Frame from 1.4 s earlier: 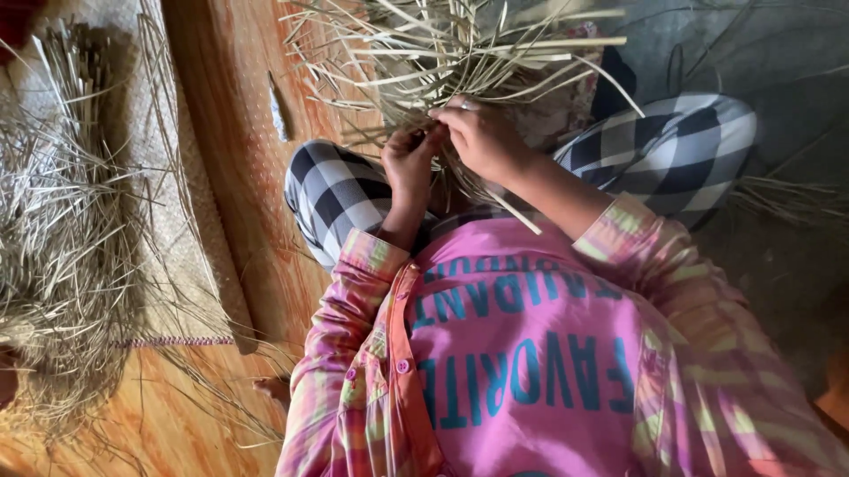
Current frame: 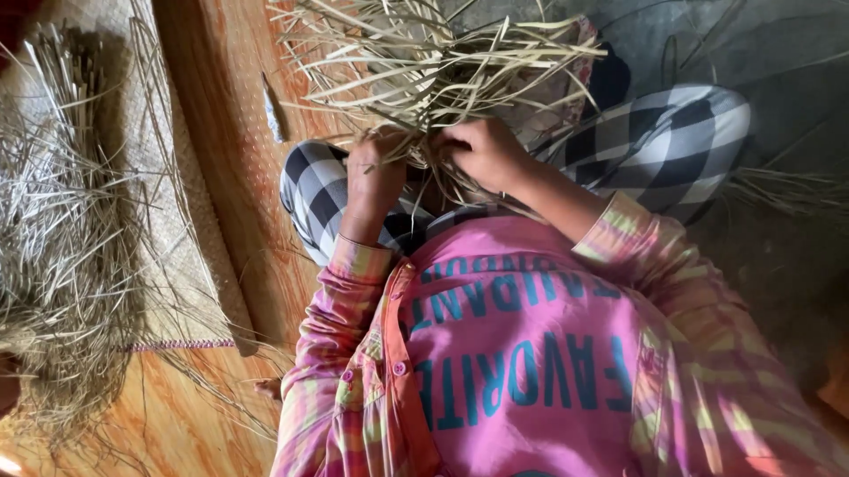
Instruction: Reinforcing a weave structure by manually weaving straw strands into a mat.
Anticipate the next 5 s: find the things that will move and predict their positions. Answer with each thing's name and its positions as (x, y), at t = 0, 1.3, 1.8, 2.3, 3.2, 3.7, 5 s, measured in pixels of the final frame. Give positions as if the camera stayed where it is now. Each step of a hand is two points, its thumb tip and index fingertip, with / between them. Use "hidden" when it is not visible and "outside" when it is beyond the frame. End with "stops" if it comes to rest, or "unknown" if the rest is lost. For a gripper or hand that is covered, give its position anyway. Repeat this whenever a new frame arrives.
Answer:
left hand: (408, 134)/(419, 140) (429, 152)/(440, 128) (419, 141)/(416, 133) (436, 147)/(436, 144) (436, 154)/(434, 149) (418, 155)/(416, 148) (420, 148)/(426, 137)
right hand: (443, 155)/(435, 151) (424, 113)/(421, 110) (444, 136)/(443, 135) (430, 147)/(438, 148) (456, 122)/(455, 122) (445, 117)/(449, 122) (450, 122)/(435, 126)

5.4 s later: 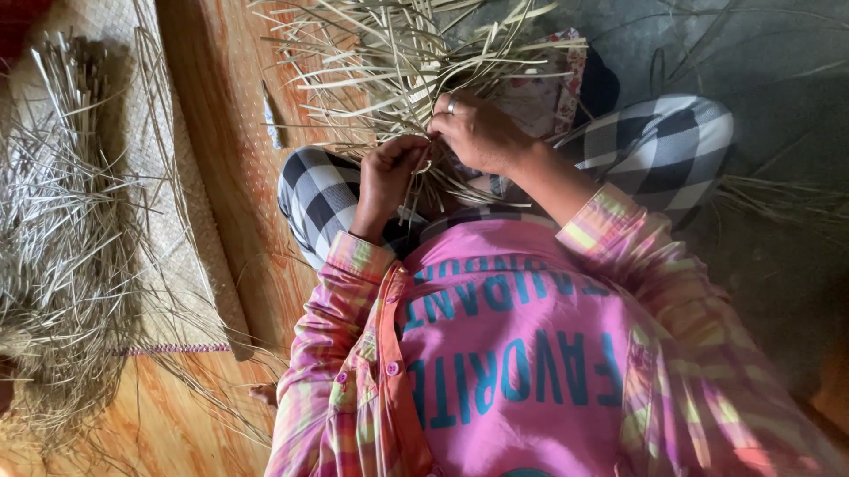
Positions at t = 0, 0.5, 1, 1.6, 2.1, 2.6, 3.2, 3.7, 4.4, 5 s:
left hand: (422, 152)/(426, 142) (440, 150)/(432, 145) (433, 148)/(432, 143) (430, 143)/(427, 133) (436, 139)/(431, 133) (421, 134)/(422, 124) (419, 140)/(419, 131) (424, 143)/(421, 141) (437, 140)/(431, 137) (432, 138)/(428, 135)
right hand: (444, 126)/(440, 132) (444, 128)/(444, 132) (442, 138)/(445, 134) (449, 95)/(449, 104) (429, 129)/(438, 128) (441, 148)/(441, 151) (440, 151)/(442, 153) (439, 140)/(437, 127) (468, 152)/(448, 152) (440, 138)/(441, 142)

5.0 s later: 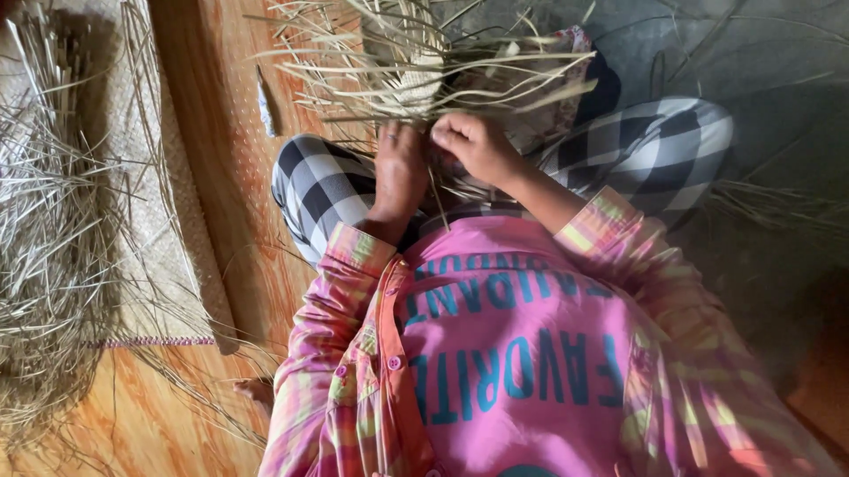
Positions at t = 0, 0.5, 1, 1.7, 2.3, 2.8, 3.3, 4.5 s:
right hand: (436, 136)/(437, 141) (437, 132)/(431, 108) (459, 150)/(458, 150) (440, 123)/(422, 118) (392, 195)/(394, 203) (442, 147)/(425, 146) (422, 126)/(422, 121) (448, 139)/(450, 145)

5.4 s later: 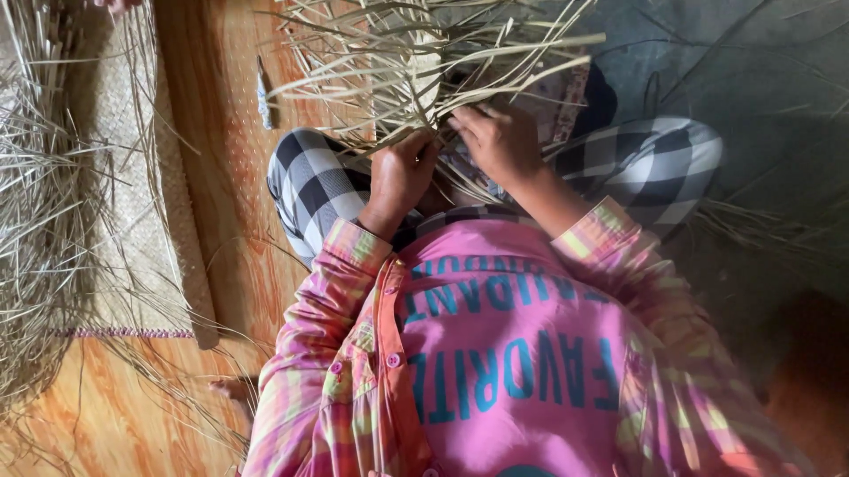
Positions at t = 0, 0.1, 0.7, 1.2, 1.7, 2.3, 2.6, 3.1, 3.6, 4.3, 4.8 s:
left hand: (435, 148)/(435, 145) (435, 150)/(435, 145) (453, 163)/(448, 158) (436, 154)/(439, 145) (444, 155)/(435, 152) (441, 153)/(437, 151) (439, 150)/(432, 154) (445, 162)/(444, 163) (442, 145)/(433, 141) (434, 141)/(428, 141) (421, 132)/(419, 139)
right hand: (456, 126)/(456, 117) (451, 123)/(453, 112) (454, 146)/(448, 141) (460, 157)/(457, 153) (448, 153)/(439, 147) (453, 152)/(448, 152) (467, 164)/(458, 171) (455, 138)/(455, 139) (451, 127)/(447, 130) (461, 154)/(468, 153) (439, 134)/(434, 128)

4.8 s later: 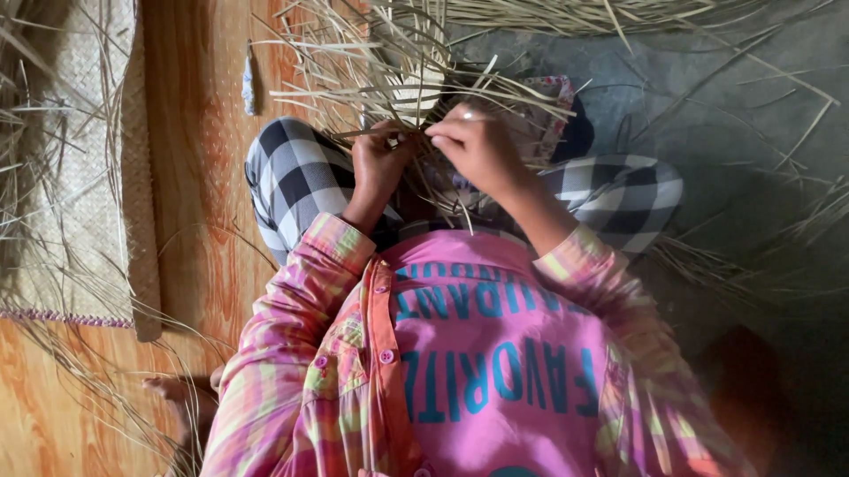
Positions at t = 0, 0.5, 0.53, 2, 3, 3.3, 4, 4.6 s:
partly woven straw mat with loose strands: (418, 89) (418, 89) (417, 89) (424, 90) (429, 93) (427, 93) (423, 92) (435, 95)
left hand: (414, 137)/(411, 143) (416, 140)/(408, 134) (415, 137)/(408, 133) (433, 164)/(431, 153) (429, 163)/(426, 156) (424, 160)/(420, 155) (427, 159)/(426, 155) (439, 176)/(437, 170)
right hand: (434, 141)/(429, 135) (426, 137)/(426, 133) (424, 143)/(423, 138) (441, 149)/(440, 155) (462, 159)/(457, 159) (469, 168)/(441, 150) (468, 143)/(466, 127) (453, 161)/(446, 157)

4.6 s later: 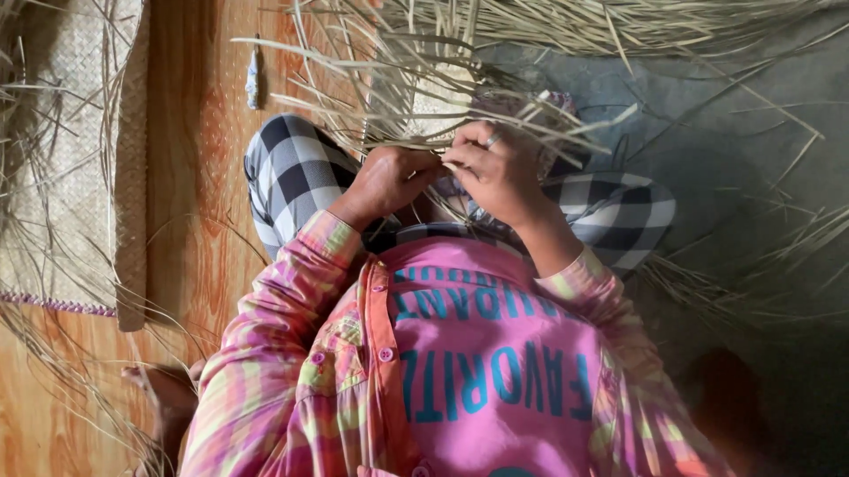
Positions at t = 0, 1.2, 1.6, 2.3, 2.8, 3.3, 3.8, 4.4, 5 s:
partly woven straw mat with loose strands: (438, 98) (433, 79) (425, 83) (422, 83) (417, 77) (415, 85) stops
left hand: (436, 177)/(435, 172) (435, 138)/(444, 139) (422, 141)/(423, 136) (422, 137)/(423, 126) (410, 115)/(418, 112) (426, 140)/(427, 136) (421, 132)/(418, 127) (417, 133)/(431, 138) (424, 136)/(434, 135)
right hand: (451, 164)/(445, 159) (446, 146)/(456, 131) (452, 122)/(455, 111) (452, 145)/(441, 131) (435, 144)/(418, 124) (436, 128)/(437, 114) (441, 137)/(437, 120) (427, 134)/(430, 124) (437, 130)/(450, 117)

